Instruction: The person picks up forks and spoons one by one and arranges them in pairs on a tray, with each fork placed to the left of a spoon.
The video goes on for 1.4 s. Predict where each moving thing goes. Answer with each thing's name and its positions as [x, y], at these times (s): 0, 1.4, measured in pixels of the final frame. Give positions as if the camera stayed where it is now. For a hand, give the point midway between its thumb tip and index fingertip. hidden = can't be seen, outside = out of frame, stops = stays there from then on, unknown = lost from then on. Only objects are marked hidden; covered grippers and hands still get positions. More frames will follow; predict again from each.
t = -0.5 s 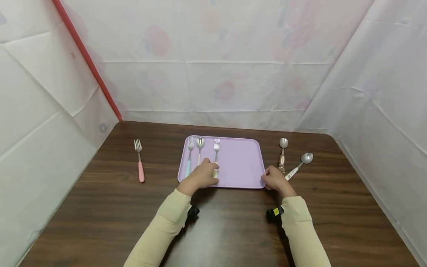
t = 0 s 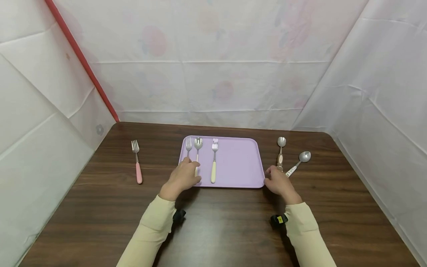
left hand: [193, 172] [174, 179]
right hand: [262, 177] [271, 161]

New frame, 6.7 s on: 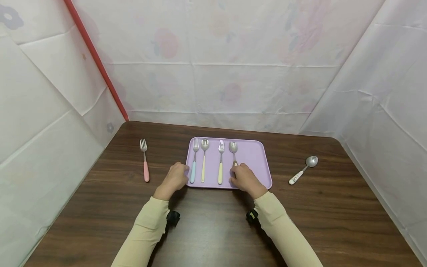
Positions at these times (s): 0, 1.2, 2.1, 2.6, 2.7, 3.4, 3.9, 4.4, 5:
left hand: [180, 174] [181, 175] [181, 175] [181, 174] [181, 175] [181, 174] [179, 169] [166, 167] [152, 168]
right hand: [227, 180] [224, 178] [241, 167] [260, 169] [263, 171] [265, 177] stops

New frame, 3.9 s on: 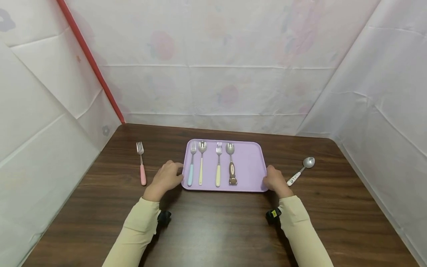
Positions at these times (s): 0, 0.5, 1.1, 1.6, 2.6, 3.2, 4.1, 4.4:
pink-handled fork: [141, 164] [141, 164] [141, 164] [142, 163] [143, 163] [155, 158] [178, 158] [186, 158]
left hand: [176, 171] [163, 170] [149, 171] [142, 177] [141, 180] [153, 175] [173, 174] [180, 174]

